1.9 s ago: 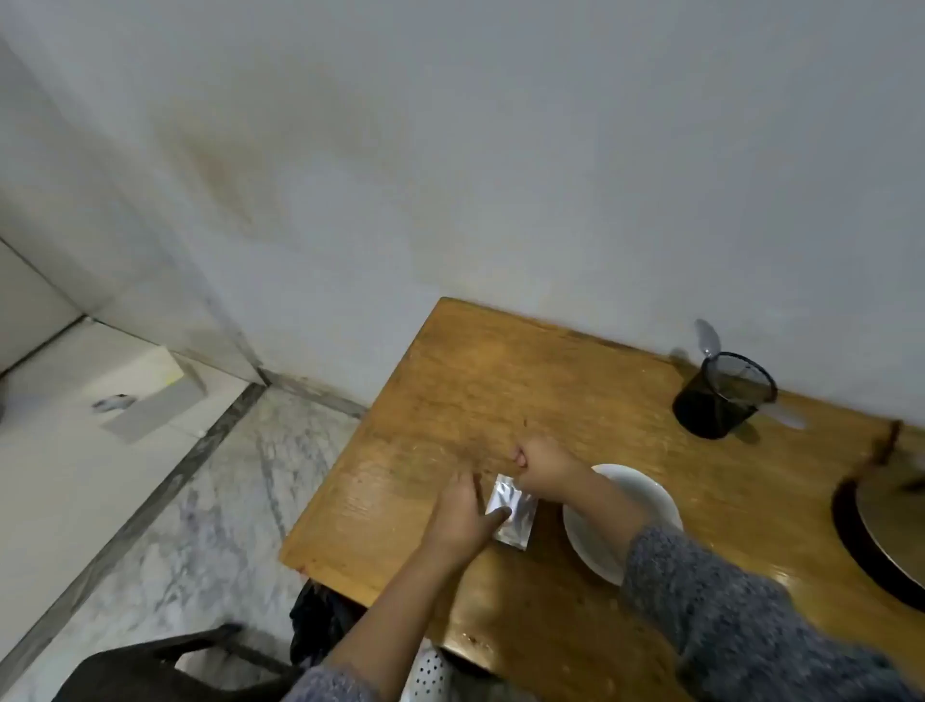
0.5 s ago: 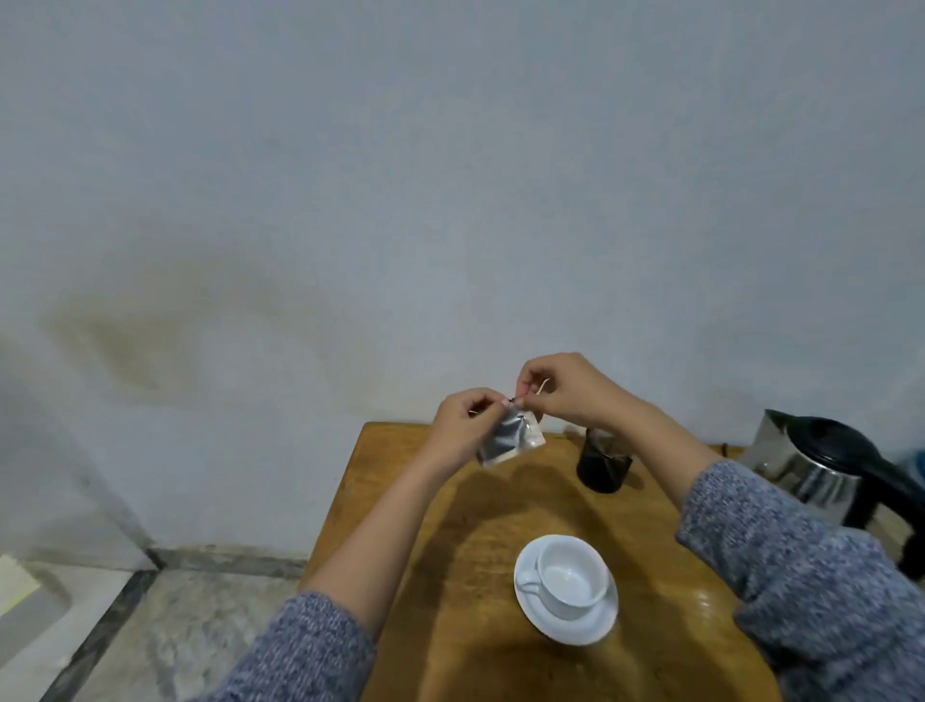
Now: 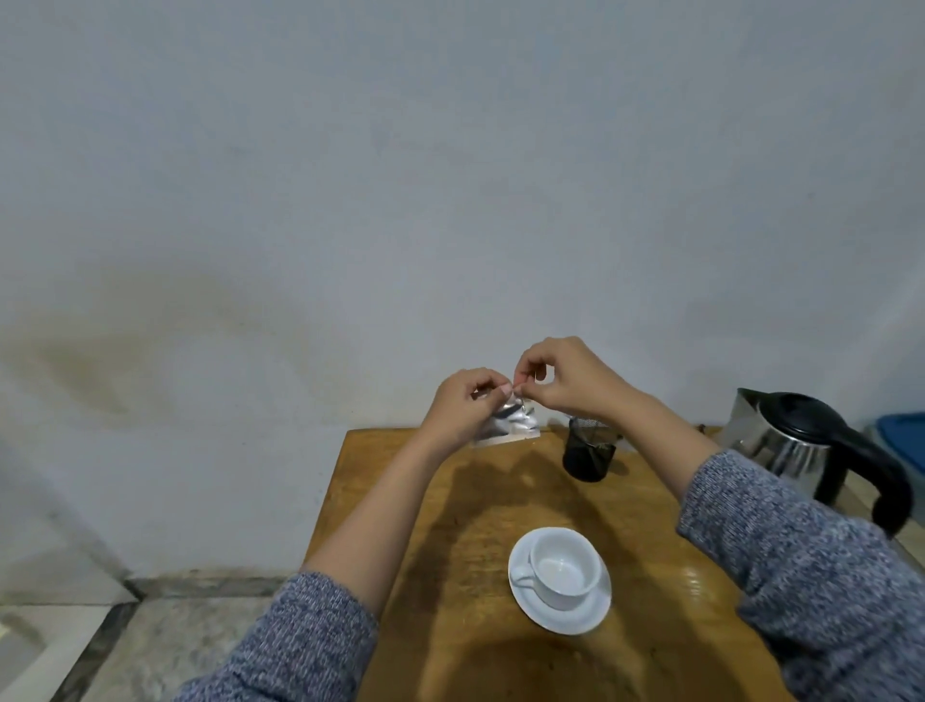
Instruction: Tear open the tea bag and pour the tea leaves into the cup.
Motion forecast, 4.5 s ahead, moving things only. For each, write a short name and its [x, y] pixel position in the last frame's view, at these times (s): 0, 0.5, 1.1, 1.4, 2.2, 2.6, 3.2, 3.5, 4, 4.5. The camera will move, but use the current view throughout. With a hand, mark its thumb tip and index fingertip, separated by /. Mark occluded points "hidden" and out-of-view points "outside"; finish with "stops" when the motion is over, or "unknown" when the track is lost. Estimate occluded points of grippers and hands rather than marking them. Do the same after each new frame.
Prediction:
silver foil tea sachet: [507, 421] [488, 424] [436, 403] [384, 389] [366, 468] [477, 449] [600, 518] [590, 537] [564, 535] [563, 538]
narrow silver foil strip: hidden hidden [462, 401] [452, 463] [432, 596] stops
left hand: [510, 386]/[516, 393] [489, 392]/[500, 403] [431, 372]/[445, 383] [375, 357]/[384, 368] [359, 445]/[367, 442] [463, 429]/[469, 424] [583, 503]/[588, 481] [569, 521]/[580, 521] [554, 538]/[557, 546] [550, 536]/[551, 536]
right hand: [520, 388]/[519, 392] [509, 402]/[497, 403] [471, 417]/[463, 421] [454, 443]/[453, 447] [430, 573]/[423, 532] [470, 468]/[474, 471] [608, 516]/[602, 512] [599, 526]/[602, 535] [571, 525]/[574, 529] [572, 538]/[583, 547]

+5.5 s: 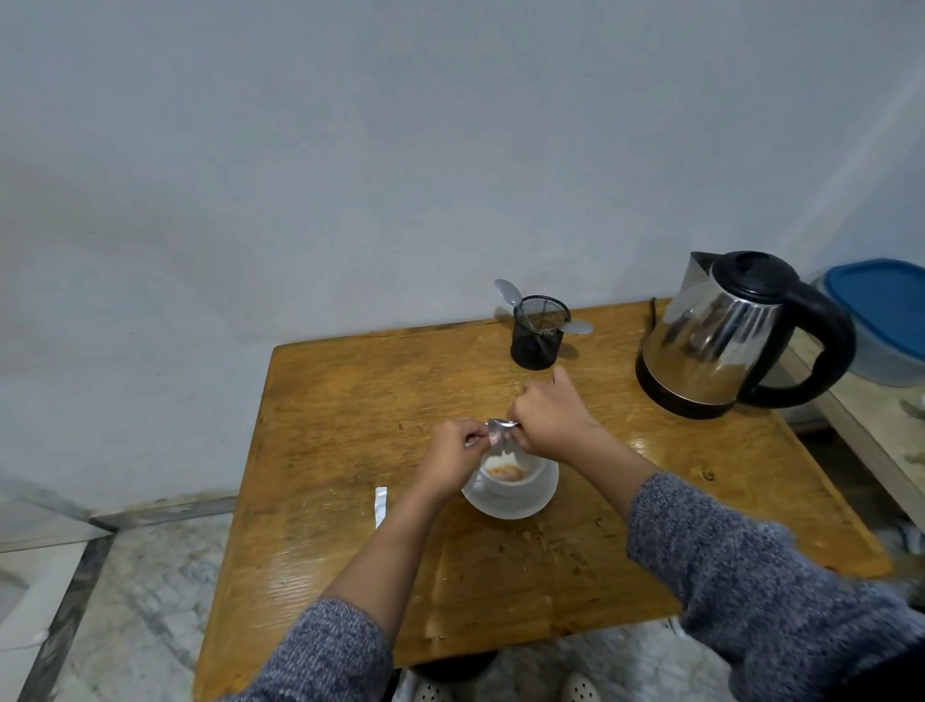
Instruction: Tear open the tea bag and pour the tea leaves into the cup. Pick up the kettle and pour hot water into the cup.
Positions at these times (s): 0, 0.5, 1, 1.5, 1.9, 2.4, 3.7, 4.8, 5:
silver foil tea sachet: [502, 431] [476, 414] [387, 488] [381, 514] stops
steel kettle with black handle: [728, 334] [728, 334] [728, 334] [728, 334] [728, 334] [728, 334] [669, 342] [623, 432] [624, 432]
left hand: [492, 440]/[493, 452] [462, 425]/[471, 429] [366, 502]/[374, 496] [370, 539]/[376, 506] [392, 504]/[390, 491] [461, 464]/[474, 463] [479, 465]/[493, 458] [470, 459]/[481, 449] [470, 458]/[481, 449]
right hand: [509, 425]/[521, 427] [497, 407]/[486, 414] [400, 484]/[398, 488] [391, 519]/[377, 498] [639, 283]/[631, 268] [863, 316]/[827, 329] [813, 263]/[797, 317] [633, 338]/[666, 373] [634, 339]/[669, 372]

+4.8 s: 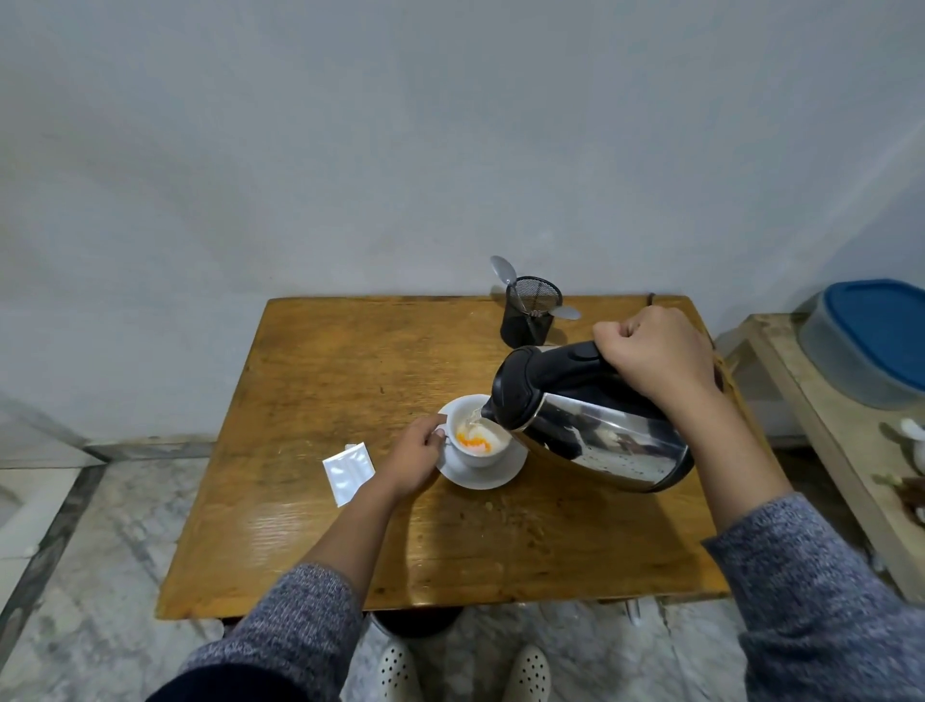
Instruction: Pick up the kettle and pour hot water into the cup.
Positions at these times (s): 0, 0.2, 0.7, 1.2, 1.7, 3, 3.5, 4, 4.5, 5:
steel kettle with black handle: [593, 418] [594, 418] [605, 420] [604, 419] [606, 420] [609, 423] [607, 423] [607, 422] [614, 430] [708, 353]
right hand: [608, 324]/[633, 361] [609, 325]/[635, 361] [625, 328]/[653, 361] [621, 329]/[648, 361] [620, 331]/[644, 363] [620, 333]/[643, 365] [617, 333]/[639, 366] [615, 332]/[639, 366] [684, 336]/[697, 375] [841, 346]/[816, 365]

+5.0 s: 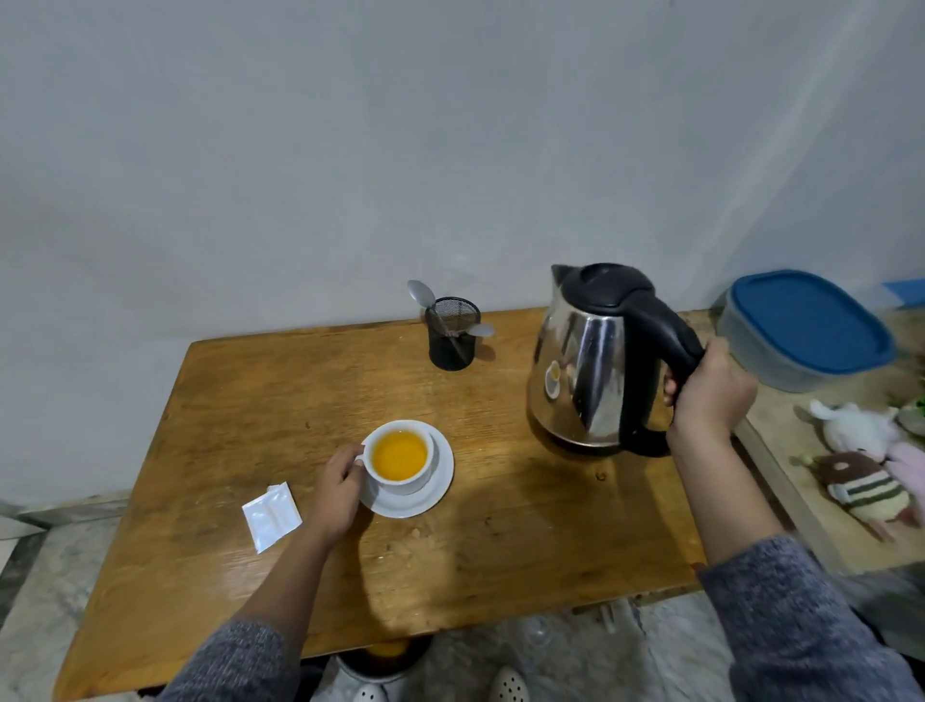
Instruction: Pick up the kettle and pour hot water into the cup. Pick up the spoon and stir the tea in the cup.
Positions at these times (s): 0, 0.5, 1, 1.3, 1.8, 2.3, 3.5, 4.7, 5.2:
steel kettle with black handle: [603, 359] [626, 338] [618, 333] stops
long metal spoon: [437, 316] [437, 316] [437, 316] [437, 316] [437, 316] [437, 316] [399, 291] [388, 434] [398, 445]
right hand: [706, 343]/[684, 364] [726, 345]/[702, 355] [709, 346]/[692, 356] [710, 345]/[690, 357] [658, 320]/[660, 300] [456, 302]/[448, 308] [413, 285]/[406, 292] [382, 432]/[376, 435] [400, 416]/[400, 435]

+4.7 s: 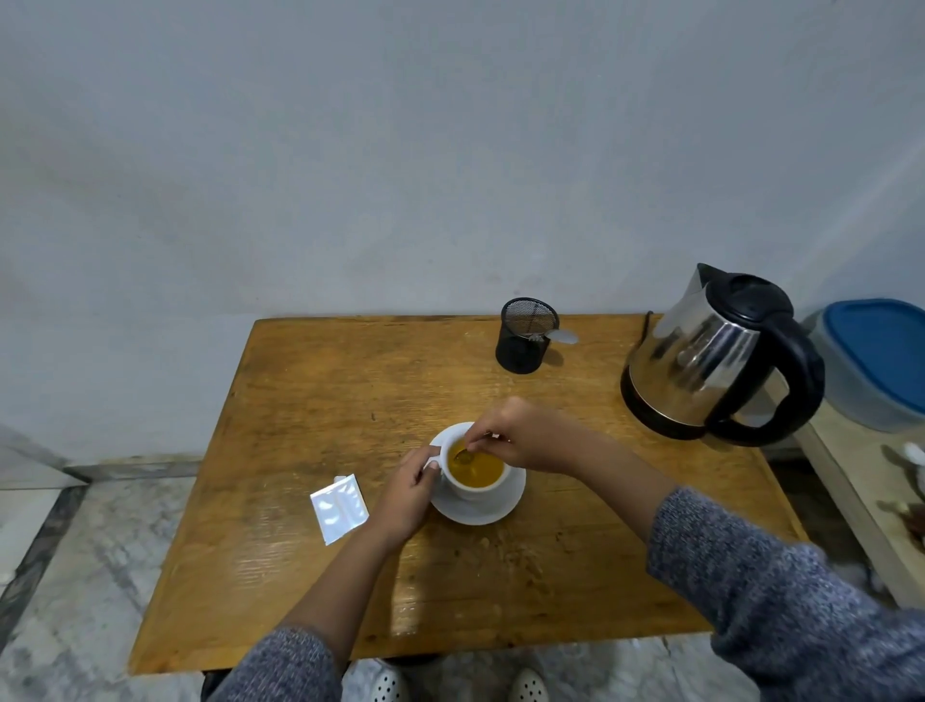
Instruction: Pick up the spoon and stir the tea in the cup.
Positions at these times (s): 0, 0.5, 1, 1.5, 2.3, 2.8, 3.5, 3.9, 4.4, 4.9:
long metal spoon: [474, 444] [482, 455] [476, 450] [467, 449] [472, 447] [471, 458] [480, 457] [485, 453] [563, 410] [556, 461]
right hand: [472, 443]/[463, 444] [488, 427]/[485, 445] [474, 434]/[476, 446] [468, 428]/[463, 438] [470, 428]/[467, 443] [468, 436]/[465, 446] [480, 436]/[475, 447] [481, 454]/[478, 455] [607, 413]/[599, 410] [561, 505]/[565, 485]

